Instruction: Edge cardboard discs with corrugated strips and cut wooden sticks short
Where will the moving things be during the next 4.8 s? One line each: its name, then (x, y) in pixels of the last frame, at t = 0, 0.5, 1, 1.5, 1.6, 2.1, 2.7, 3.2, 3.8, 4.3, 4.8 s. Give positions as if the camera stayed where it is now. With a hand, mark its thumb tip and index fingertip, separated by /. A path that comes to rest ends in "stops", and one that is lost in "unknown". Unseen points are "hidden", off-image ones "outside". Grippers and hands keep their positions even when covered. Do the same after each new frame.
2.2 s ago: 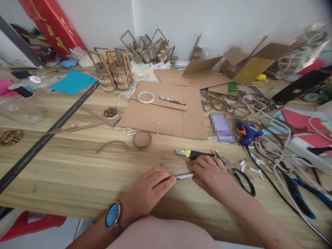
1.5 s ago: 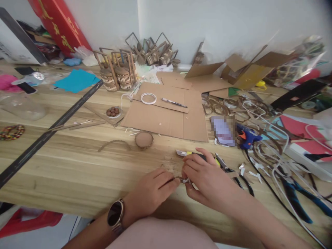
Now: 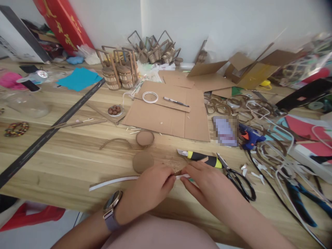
black scissors: (238, 179) (238, 179) (238, 179) (238, 179) (238, 179) (238, 179) (238, 179) (233, 179) (224, 203) (205, 189) (203, 186)
long corrugated strip with white tape: (132, 178) (135, 176) (134, 177) (133, 173) (135, 175) (137, 175) (138, 172) (132, 162) (125, 163) (121, 164) (114, 164)
short flat cardboard strip: (196, 164) (193, 166) (203, 169) (197, 168) (198, 170) (191, 171) (201, 172) (198, 165) (195, 159) stops
left hand: (173, 176)/(174, 183) (175, 179)/(175, 188) (173, 176)/(177, 177) (173, 179)/(180, 174) (172, 179)/(179, 174) (174, 183)/(180, 185) (178, 183)/(179, 187) (174, 176)/(172, 179) (172, 169)/(172, 174) (169, 170)/(170, 175) (164, 176)/(170, 172)
right hand: (184, 175)/(185, 181) (187, 176)/(184, 178) (186, 176)/(187, 181) (183, 179)/(183, 183) (184, 179)/(184, 182) (184, 180)/(179, 175) (185, 183)/(182, 186) (237, 185)/(235, 181) (218, 195)/(204, 204) (203, 192)/(192, 205) (195, 187)/(198, 212)

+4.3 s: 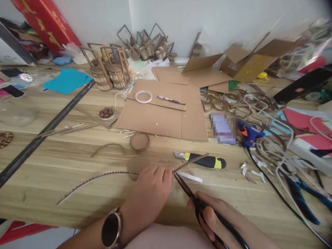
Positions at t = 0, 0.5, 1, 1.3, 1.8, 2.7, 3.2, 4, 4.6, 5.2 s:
black scissors: (202, 209) (200, 203) (200, 206) (200, 206) (201, 207) (200, 204) (200, 202) (230, 183) (235, 184) (235, 184)
long corrugated strip with white tape: (113, 174) (106, 174) (102, 175) (100, 175) (101, 176) (107, 181) (106, 180) (113, 173) (109, 167) (117, 170)
short flat cardboard strip: (191, 162) (191, 163) (190, 166) (189, 168) (186, 165) (183, 163) (184, 162) (175, 158) (159, 137) (137, 139)
thin tape roll with green-printed core: (189, 177) (186, 179) (184, 180) (183, 181) (182, 182) (179, 181) (180, 180) (176, 179) (177, 174) (231, 165)
left hand: (165, 176)/(167, 180) (160, 182)/(167, 177) (161, 183)/(168, 177) (159, 184)/(168, 176) (157, 183)/(167, 175) (158, 176)/(164, 175) (159, 179)/(168, 175) (160, 171)/(160, 173) (148, 151)/(147, 155) (159, 172)/(158, 174)
right hand: (201, 206)/(190, 215) (192, 198)/(197, 222) (191, 198)/(197, 227) (192, 203)/(188, 219) (188, 203)/(190, 222) unknown

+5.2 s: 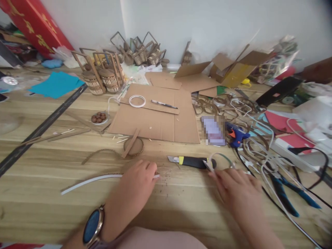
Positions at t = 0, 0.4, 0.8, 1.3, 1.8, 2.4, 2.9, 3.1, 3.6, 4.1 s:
black scissors: (214, 173) (214, 173) (214, 173) (220, 178) (225, 188) (175, 190) (169, 184) stops
long corrugated strip with white tape: (110, 176) (126, 175) (158, 150) (159, 141) (158, 138) (140, 129) (140, 130) (140, 132) (142, 135) (147, 135)
left hand: (153, 176)/(153, 178) (158, 182)/(164, 184) (169, 177)/(173, 165) (170, 172)/(174, 162) (166, 170)/(167, 158) (158, 165)/(155, 147) (155, 164)/(153, 147) (156, 164)/(153, 146) (156, 165)/(154, 147) (153, 157)/(149, 147)
right hand: (213, 173)/(216, 176) (173, 188)/(175, 186) (185, 171)/(180, 183) (213, 191)/(211, 183) (230, 193)/(226, 176) (167, 207)/(164, 183) (172, 193)/(159, 186) (170, 189)/(159, 188) (169, 183)/(162, 191) (168, 186)/(164, 192)

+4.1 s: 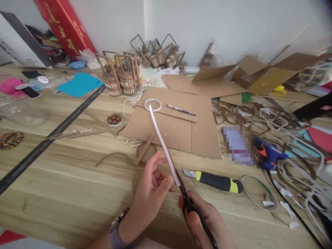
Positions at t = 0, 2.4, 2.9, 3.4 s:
long corrugated strip with white tape: (164, 145) (160, 160) (160, 162) (162, 163)
left hand: (171, 173)/(164, 158) (168, 172)/(165, 188) stops

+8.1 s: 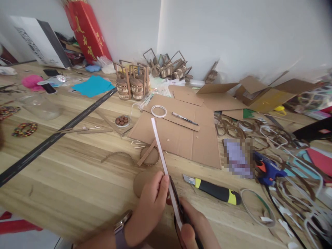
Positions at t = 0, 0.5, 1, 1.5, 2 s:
black scissors: hidden hidden (185, 208) (212, 200) (240, 184)
long corrugated strip with white tape: (166, 174) (169, 184) (171, 187) (171, 192) (186, 214)
left hand: (167, 175)/(164, 192) (168, 180)/(166, 195) (171, 174)/(165, 190) (176, 184)/(165, 198) (178, 221)/(160, 221)

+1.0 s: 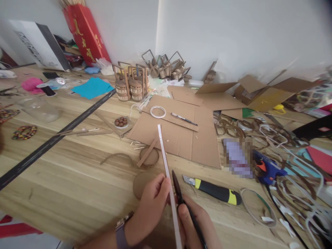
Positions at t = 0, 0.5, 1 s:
black scissors: (185, 209) (212, 201) (239, 184)
long corrugated strip with white tape: (170, 188) (171, 193) (186, 215)
left hand: (170, 175)/(164, 191) (176, 185)/(165, 200) (177, 223)/(160, 222)
right hand: (181, 204)/(170, 197) (203, 188)/(198, 181) (227, 168)/(218, 168)

